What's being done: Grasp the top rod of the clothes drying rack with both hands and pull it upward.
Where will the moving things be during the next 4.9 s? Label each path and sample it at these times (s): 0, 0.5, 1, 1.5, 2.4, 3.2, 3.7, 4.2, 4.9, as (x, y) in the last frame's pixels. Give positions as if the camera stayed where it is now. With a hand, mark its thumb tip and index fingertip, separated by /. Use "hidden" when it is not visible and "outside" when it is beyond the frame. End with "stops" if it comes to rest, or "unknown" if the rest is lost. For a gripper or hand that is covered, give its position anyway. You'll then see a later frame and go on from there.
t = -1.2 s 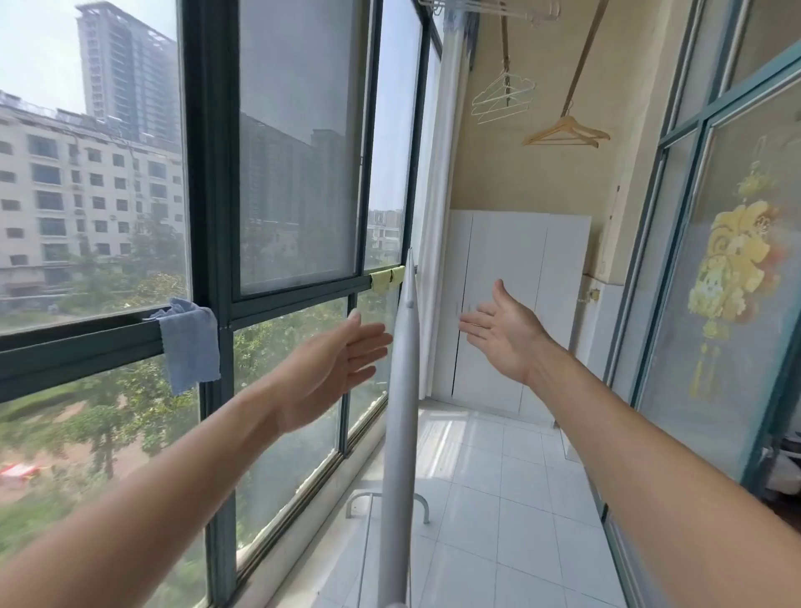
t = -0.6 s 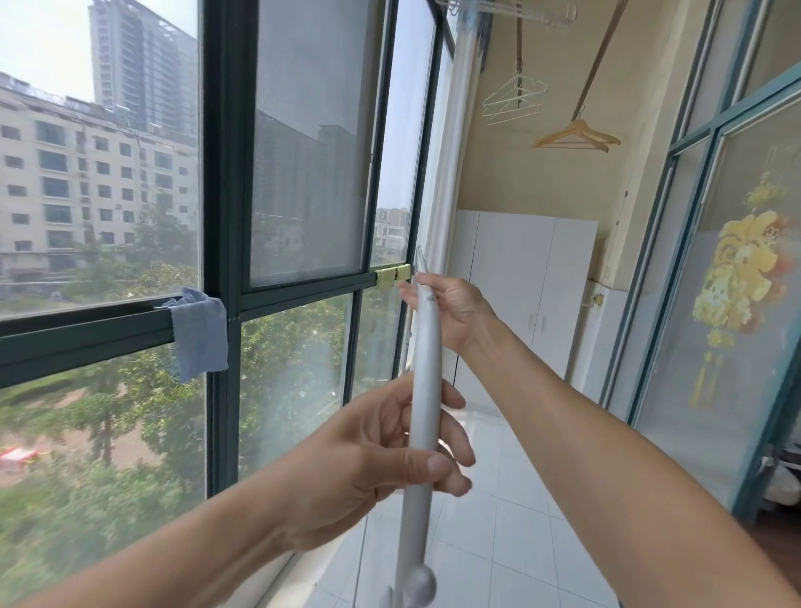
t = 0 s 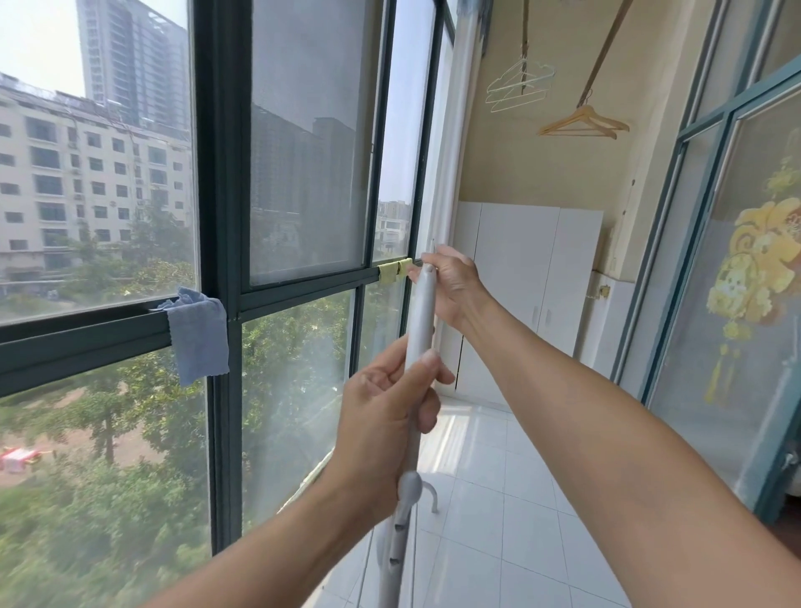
white metal clothes drying rack: (405, 495) (451, 431) (501, 378) (483, 345) (504, 315) (501, 301) (503, 297) (508, 293) (511, 297)
left hand: (440, 362)/(450, 364) (483, 330)/(482, 333) (521, 305)/(521, 306) (499, 287)/(498, 290) (517, 274)/(516, 273) (511, 267)/(511, 268) (514, 265)/(513, 265) (517, 263)/(517, 265) (520, 265)/(520, 265)
right hand: (415, 264)/(432, 254) (448, 261)/(456, 256) (491, 266)/(491, 260) (482, 260)/(483, 254) (502, 255)/(502, 251) (498, 250)/(498, 248) (501, 250)/(502, 248) stops

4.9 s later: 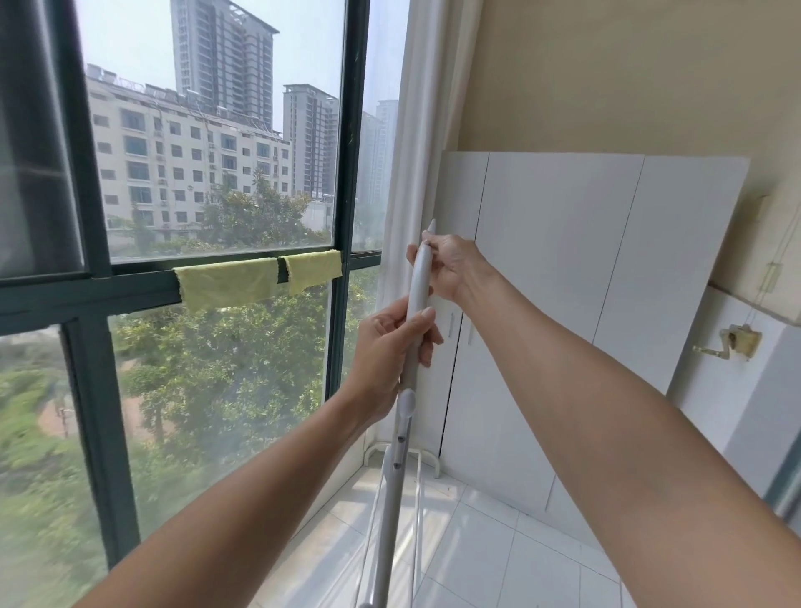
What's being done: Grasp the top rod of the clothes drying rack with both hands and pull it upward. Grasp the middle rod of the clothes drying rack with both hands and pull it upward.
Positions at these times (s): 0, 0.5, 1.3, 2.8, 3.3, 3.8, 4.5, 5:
white metal clothes drying rack: (402, 432) (377, 444) (370, 523) (157, 595) (61, 557) (3, 522) outside outside
left hand: (434, 312)/(439, 308) (391, 323)/(410, 322) outside/(320, 563) (164, 564)/(176, 516) (69, 527)/(73, 514) (14, 500)/(22, 488) outside outside
right hand: (420, 238)/(424, 235) (412, 247)/(404, 245) (452, 533)/(446, 514) (136, 526)/(160, 491) (32, 495)/(74, 463) outside/(23, 440) outside outside

